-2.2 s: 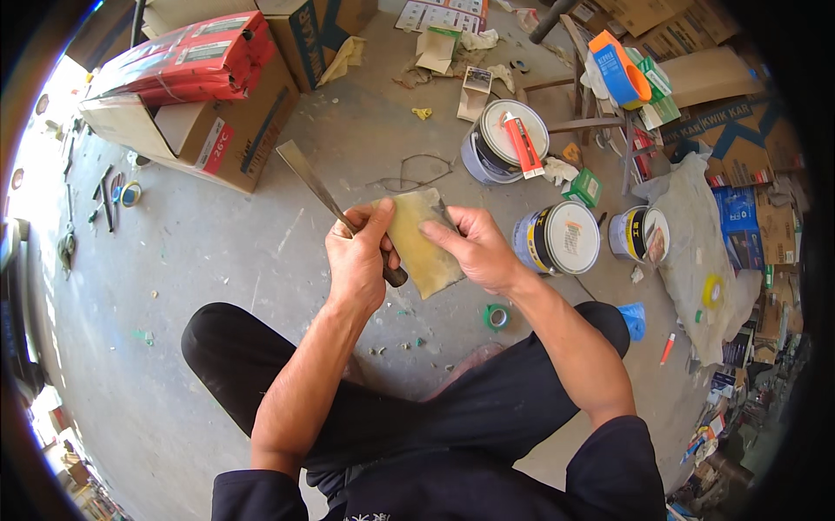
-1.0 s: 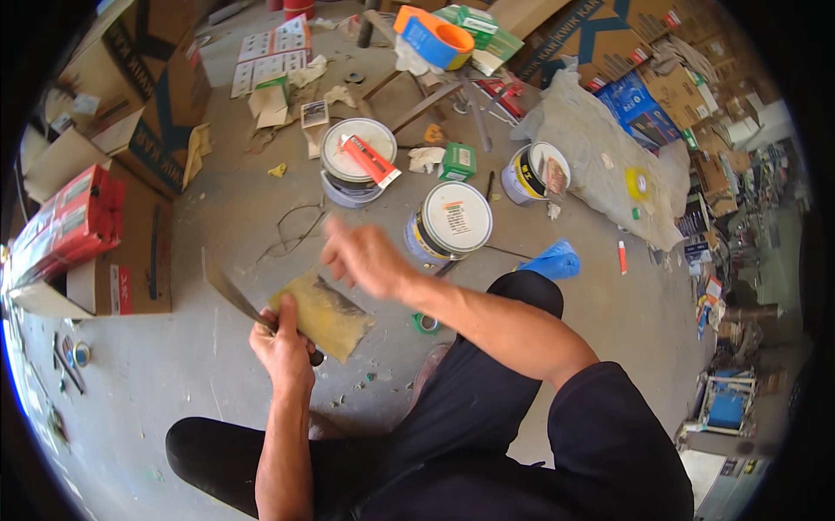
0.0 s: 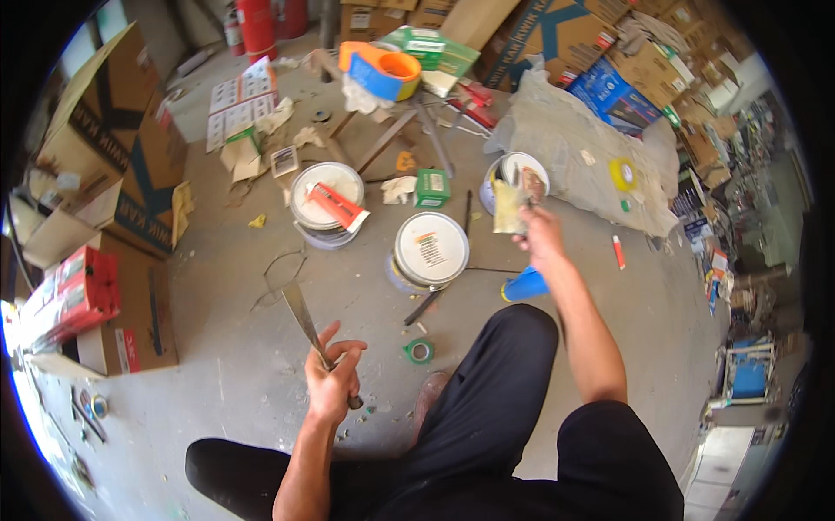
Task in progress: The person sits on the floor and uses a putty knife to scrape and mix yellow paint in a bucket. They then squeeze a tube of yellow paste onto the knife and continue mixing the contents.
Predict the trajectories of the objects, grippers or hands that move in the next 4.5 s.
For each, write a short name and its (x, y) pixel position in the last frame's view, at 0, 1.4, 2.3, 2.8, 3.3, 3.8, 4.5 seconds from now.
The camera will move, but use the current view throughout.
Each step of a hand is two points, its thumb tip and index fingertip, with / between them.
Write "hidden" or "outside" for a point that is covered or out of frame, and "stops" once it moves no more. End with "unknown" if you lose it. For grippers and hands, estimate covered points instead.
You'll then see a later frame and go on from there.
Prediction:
wide putty knife with dark handle: (311, 332) (289, 233) (499, 248) (501, 261) (511, 236) (462, 242) (434, 246)
flat rectangular yellowish scraper: (511, 207) hidden (527, 181) stops
white round can lid: (432, 247) (432, 247) (432, 247) (442, 250) (415, 213) (369, 296) (374, 314)
left hand: (345, 339)/(351, 350) (273, 221)/(282, 216) (436, 294)/(431, 216) (439, 288)/(438, 215) (431, 253)/(386, 180) (361, 337)/(392, 256) (368, 355)/(396, 279)
right hand: (518, 205)/(516, 212) (368, 269)/(351, 233) (513, 268)/(523, 278) (507, 285)/(509, 302) (529, 280)/(530, 279) (501, 265)/(501, 254) (472, 265)/(460, 250)

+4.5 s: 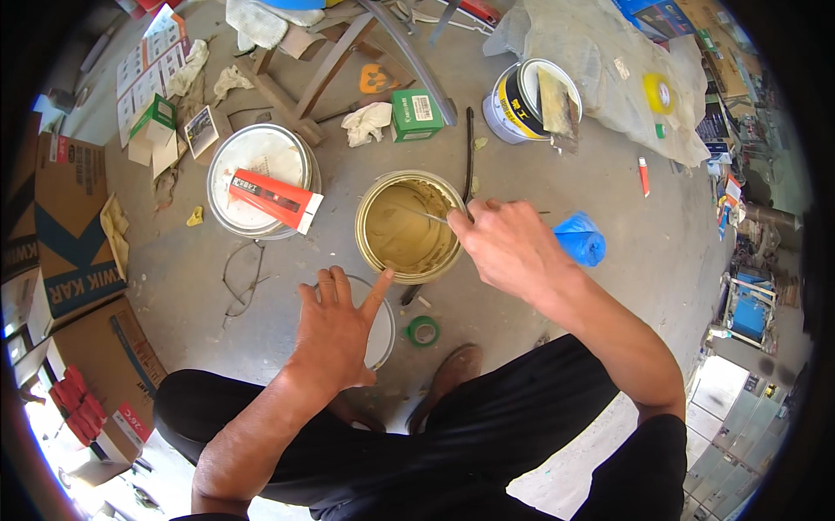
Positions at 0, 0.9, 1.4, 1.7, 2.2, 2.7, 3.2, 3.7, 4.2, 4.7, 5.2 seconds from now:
wide putty knife with dark handle: (431, 216) (421, 233) (418, 231) (420, 232) (414, 232) (421, 231) (455, 240) (423, 229) (421, 224) (458, 222) (437, 229)
right hand: (486, 243)/(469, 220) (453, 247)/(452, 245) (445, 242)/(444, 238) (453, 242)/(449, 238) (448, 232)/(444, 227) (464, 246)/(457, 239) (494, 291)/(497, 269) (472, 283)/(475, 259) (471, 272)/(471, 248) (499, 273)/(496, 253) (474, 282)/(475, 260)

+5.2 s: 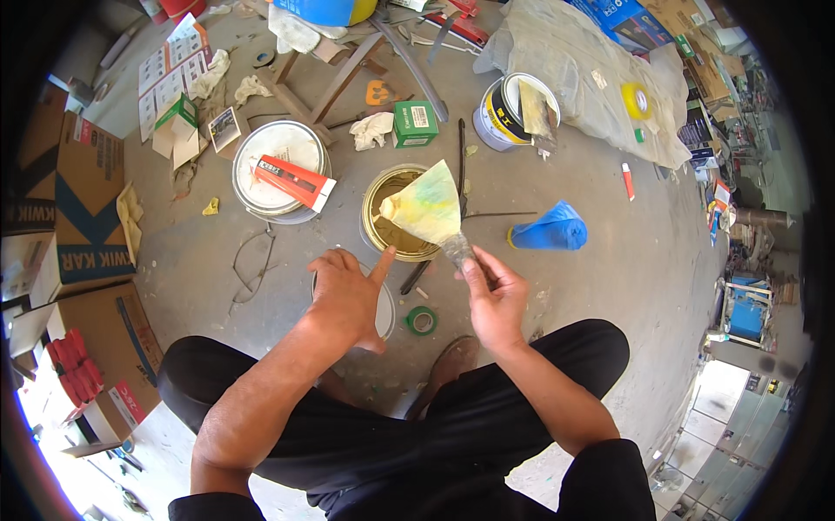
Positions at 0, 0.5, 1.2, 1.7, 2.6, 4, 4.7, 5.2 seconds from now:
wide putty knife with dark handle: (433, 215) (430, 218) (454, 226) (525, 213) (452, 197) (387, 203) (401, 208) (399, 207)
white round can lid: (360, 306) (359, 307) (369, 294) (416, 213) (411, 220) stops
red paste tube: (294, 181) (294, 181) (294, 181) (294, 181) (294, 181) (451, 229) stops
left hand: (376, 349)/(384, 250) (373, 347)/(382, 249) (373, 340)/(372, 236) (421, 262)/(414, 160) (478, 263)/(494, 256) (394, 249)/(387, 264) (406, 255)/(397, 271) (410, 257)/(401, 274)
right hand: (466, 260)/(467, 242) (461, 270)/(467, 251) (478, 280)/(483, 264) (525, 287)/(534, 270) (490, 272)/(458, 276) (441, 232)/(427, 229) (440, 206)/(427, 224) (442, 204)/(426, 221)

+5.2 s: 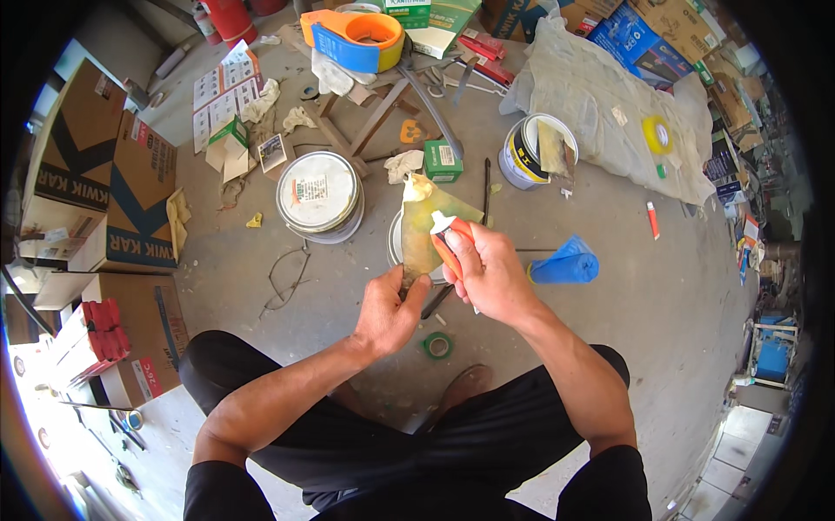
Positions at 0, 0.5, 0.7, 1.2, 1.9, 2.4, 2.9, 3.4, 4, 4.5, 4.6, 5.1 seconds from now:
wide putty knife with dark handle: (419, 234) (421, 236) (420, 236) (420, 235) (418, 240) (371, 208) (384, 214) (384, 201) (327, 212) (173, 332) (208, 321) (299, 286)
flat rectangular yellowish scraper: (555, 150) (555, 150) (555, 150) (555, 150) (555, 150) (555, 150) (554, 145) (568, 140) (395, 203) (257, 304) (251, 330) (332, 423)
red paste tube: (453, 251) (451, 245) (450, 246) (448, 244) (456, 264) (435, 249) stops
left hand: (425, 279)/(417, 294) (428, 282)/(424, 293) (427, 281)/(421, 295) (424, 281)/(424, 290) (413, 275)/(402, 282) (385, 241)/(390, 252) (395, 253)/(398, 265) (408, 249)/(402, 255) (373, 254)/(371, 276) (212, 351)/(221, 352) (247, 349)/(240, 345) (339, 355)/(302, 327)
right hand: (450, 231)/(439, 246) (448, 230)/(439, 246) (446, 230)/(437, 246) (447, 230)/(436, 247) (450, 242)/(443, 265) (442, 239)/(443, 227) (541, 159)/(571, 158) (563, 156)/(565, 159) (403, 215)/(388, 216) (292, 272)/(328, 287) (288, 287)/(298, 292) (357, 344)/(336, 346)

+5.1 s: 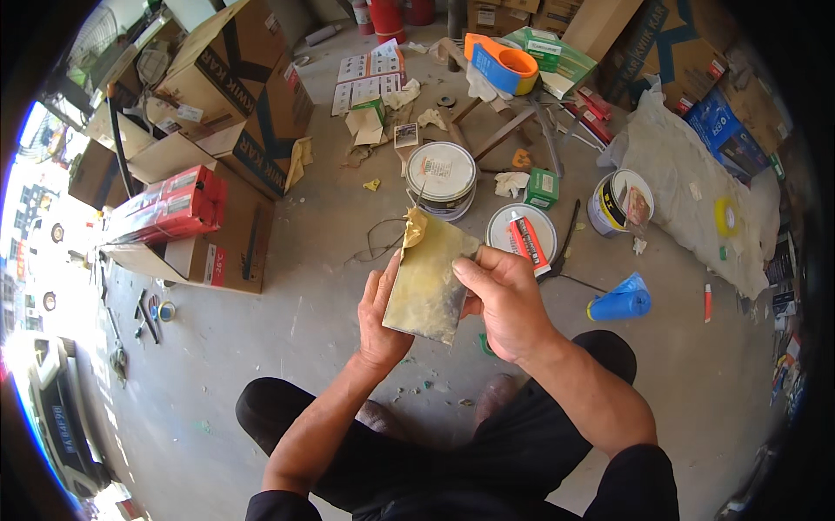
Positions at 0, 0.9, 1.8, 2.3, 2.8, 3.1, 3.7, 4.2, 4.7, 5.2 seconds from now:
wide putty knife with dark handle: (412, 221) (378, 250) (378, 260) (377, 270) (382, 270) (389, 269) (364, 253) (411, 265) (382, 257) (414, 271)
flat rectangular yellowish scraper: (431, 280) (442, 201) (381, 247) (353, 276) (354, 274) (358, 263) (434, 241) (408, 266) (459, 225) (398, 238)
left hand: (417, 296)/(403, 252) (365, 286)/(387, 294) (380, 304)/(402, 309) (389, 313)/(409, 318) (392, 314)/(411, 320) (393, 309)/(411, 320) (374, 303)/(383, 306) (393, 311)/(390, 268) (391, 302)/(395, 298) (387, 300)/(417, 325)
right hand: (456, 259)/(436, 259) (492, 211)/(484, 201) (467, 262)/(429, 235) (429, 287)/(400, 256) (428, 291)/(399, 261) (447, 276)/(414, 255) (479, 239)/(467, 230) (455, 244)/(437, 235) (502, 220)/(492, 210) (471, 239)/(451, 227)

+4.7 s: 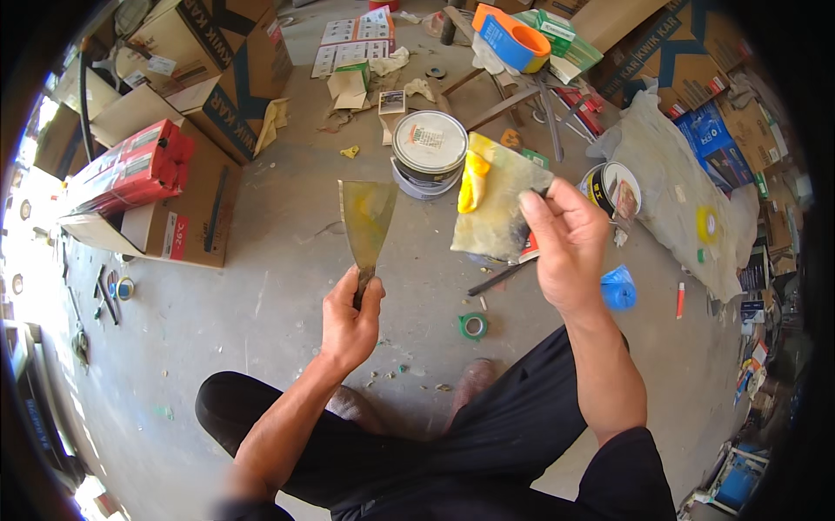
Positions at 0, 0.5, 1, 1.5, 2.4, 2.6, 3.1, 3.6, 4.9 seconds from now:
wide putty knife with dark handle: (367, 231) (406, 248) (374, 246) (341, 223) (371, 237) (376, 239) (372, 241) (394, 238) (380, 219)
flat rectangular yellowish scraper: (498, 199) (438, 208) (463, 193) (462, 179) (409, 213) (414, 201) (404, 227) (430, 195) (448, 226)
left hand: (375, 281)/(379, 277) (376, 280)/(407, 309) (342, 282)/(379, 314) (328, 263)/(364, 283) (387, 287)/(405, 294) (387, 285)/(404, 294) (387, 287)/(403, 295) (384, 286)/(404, 306) (362, 275)/(358, 236)
right hand: (520, 199)/(508, 187) (486, 216)/(467, 202) (500, 216)/(470, 200) (493, 212)/(467, 190) (424, 260)/(389, 230) (417, 260)/(392, 227) (426, 259)/(393, 233) (468, 205)/(449, 189) (480, 212)/(464, 202)

